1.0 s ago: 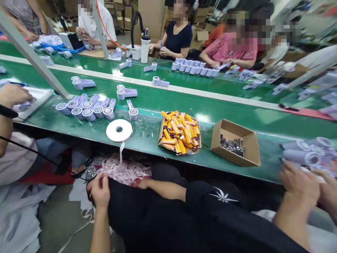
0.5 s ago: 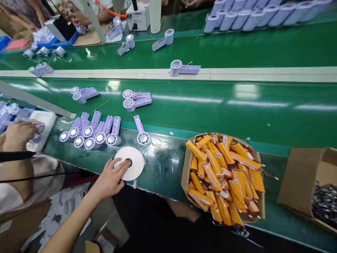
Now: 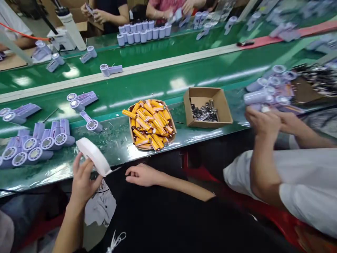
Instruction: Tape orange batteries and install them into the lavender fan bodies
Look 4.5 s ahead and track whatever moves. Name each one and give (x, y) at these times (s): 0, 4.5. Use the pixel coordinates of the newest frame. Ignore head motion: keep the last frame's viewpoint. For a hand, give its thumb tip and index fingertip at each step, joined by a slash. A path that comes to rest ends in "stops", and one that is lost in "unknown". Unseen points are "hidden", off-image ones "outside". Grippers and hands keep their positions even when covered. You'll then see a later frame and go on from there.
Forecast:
white tape roll: (94, 157) (106, 155)
lavender fan body: (84, 103) (129, 107)
left hand: (100, 167)/(97, 160) (125, 103)/(126, 105)
right hand: (126, 189)/(126, 174) (130, 101)/(130, 92)

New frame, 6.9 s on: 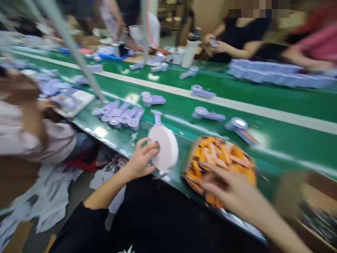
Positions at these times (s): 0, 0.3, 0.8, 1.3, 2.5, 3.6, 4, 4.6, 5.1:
white tape roll: (163, 148) (163, 146) (170, 150) (173, 160) (156, 152) (163, 156) (163, 156) (163, 156) (157, 146)
orange battery: hidden hidden (239, 170) (328, 219) outside (267, 122) (246, 129) (285, 146) (285, 146)
lavender fan body: (207, 115) (207, 115) (207, 115) (207, 115) (207, 115) (228, 126) (230, 128) (276, 139) (276, 139)
left hand: (158, 163)/(162, 153) (162, 161)/(165, 152) (162, 162)/(172, 156) (160, 167)/(177, 166) (152, 166)/(163, 161) (223, 121)/(222, 122) (227, 124)/(227, 124) (188, 152)/(186, 147) (152, 161)/(158, 151)
right hand: (190, 187)/(187, 173) (164, 200)/(165, 206) (204, 155)/(212, 165) (222, 172)/(217, 158) outside (238, 126)/(237, 118) (228, 134)/(225, 128) (242, 160)/(239, 158) (303, 163)/(292, 151)

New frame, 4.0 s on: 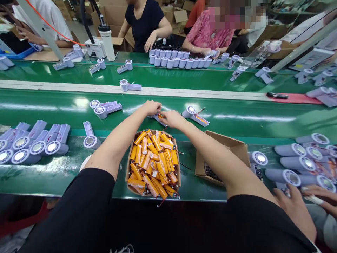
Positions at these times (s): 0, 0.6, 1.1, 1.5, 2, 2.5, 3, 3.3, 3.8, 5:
white tape roll: (86, 164) (86, 164) (96, 164) (108, 175) (111, 180) (88, 200) (112, 203) (85, 182) (95, 178) (95, 178)
orange battery: (162, 117) (166, 138) stops
orange battery: hidden hidden (175, 155) (141, 196) (143, 184) (144, 202) (137, 200) (207, 179) (164, 165) (155, 112)
lavender fan body: (157, 117) (160, 133) stops
lavender fan body: (108, 110) (108, 110) (108, 110) (108, 110) (108, 110) (108, 110) (108, 110) (108, 110) (134, 109) (147, 117)
left hand: (157, 112)/(159, 112) (122, 160)/(122, 153) (95, 184)/(98, 169) (95, 187)/(112, 182) (101, 188)/(120, 189) (112, 204)/(109, 196) (123, 213)/(127, 205) (90, 187)/(94, 175) (137, 114)/(138, 113) (145, 116)/(146, 116)
right hand: (159, 121)/(158, 117) (166, 145)/(166, 142) (185, 142)/(182, 132) (132, 187)/(133, 173) (138, 180)/(134, 161) (146, 181)/(156, 153) (151, 174)/(163, 154) (210, 163)/(226, 151) (165, 158)/(174, 139) (154, 117)/(151, 111)

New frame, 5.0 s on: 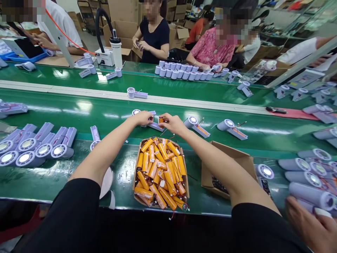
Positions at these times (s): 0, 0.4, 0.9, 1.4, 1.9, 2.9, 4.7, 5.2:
white tape roll: (106, 182) (106, 182) (106, 182) (92, 185) (93, 191) (100, 205) (126, 231) (131, 219)
orange battery: (162, 120) (159, 125) (189, 126) stops
orange battery: hidden hidden hidden hidden hidden (148, 187) (163, 202) (176, 190)
lavender fan body: (153, 124) (155, 125) (164, 131) stops
left hand: (150, 123)/(151, 123) (154, 118)/(155, 119) (128, 159)/(130, 149) (88, 198)/(96, 184) (85, 207)/(91, 191) (100, 206)/(103, 198) (116, 208)/(132, 209) (130, 213)/(146, 223)
right hand: (159, 125)/(157, 118) (157, 129)/(155, 125) (177, 131)/(171, 126) (139, 228)/(135, 214) (135, 230)/(132, 225) (153, 187)/(147, 185) (154, 222)/(153, 186) (178, 198)/(192, 167)

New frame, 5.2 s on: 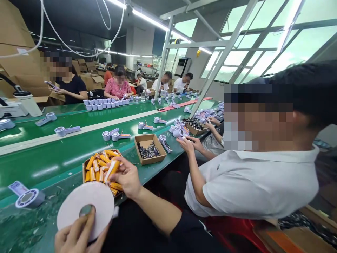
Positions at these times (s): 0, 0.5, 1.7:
white tape roll: (86, 209) (56, 217) hidden
orange battery: (112, 171) (143, 153) (141, 147)
lavender fan body: (110, 134) (110, 134) (92, 145)
left hand: (98, 234)/(109, 218) (66, 209)/(69, 193) (81, 152)/(90, 151)
right hand: (111, 171)/(119, 155) (139, 156)/(144, 150) (135, 151)/(139, 143)

